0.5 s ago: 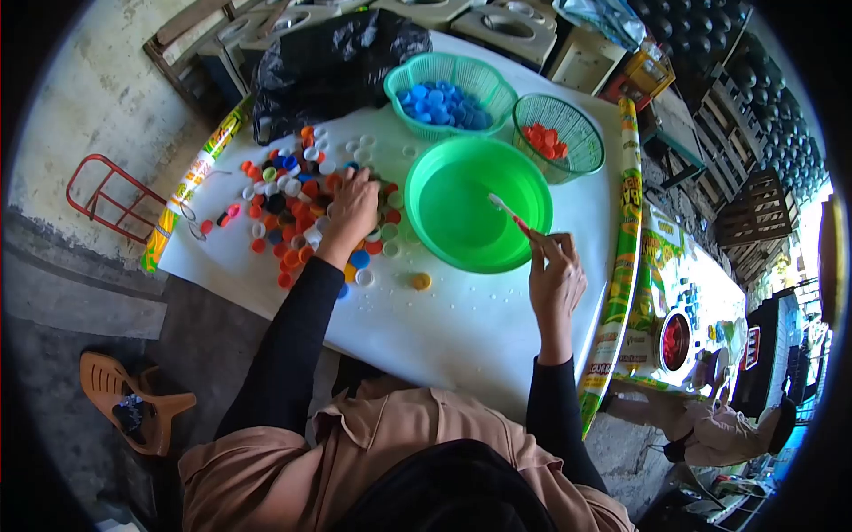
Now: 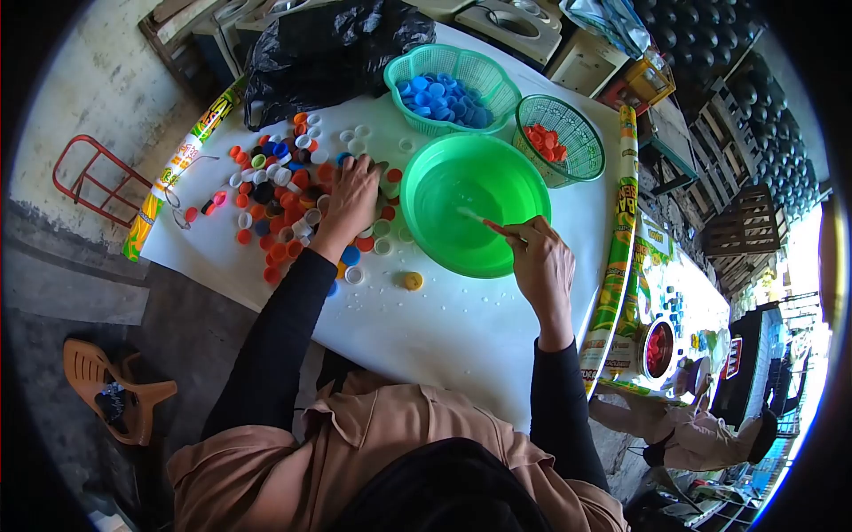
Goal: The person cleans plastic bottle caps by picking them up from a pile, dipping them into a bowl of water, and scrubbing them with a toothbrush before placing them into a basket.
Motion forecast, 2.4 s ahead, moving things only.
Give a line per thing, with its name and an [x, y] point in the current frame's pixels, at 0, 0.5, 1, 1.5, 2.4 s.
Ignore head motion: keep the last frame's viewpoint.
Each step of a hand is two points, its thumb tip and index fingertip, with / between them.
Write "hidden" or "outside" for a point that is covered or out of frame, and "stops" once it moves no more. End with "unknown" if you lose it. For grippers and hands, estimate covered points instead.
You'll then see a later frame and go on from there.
orange-red bottle cap: hidden hidden hidden [382, 162] [458, 194]
left hand: [364, 193]/[374, 177] [369, 180]/[375, 179] [370, 180]/[376, 174] [376, 169]/[382, 157] [464, 204]/[460, 188]

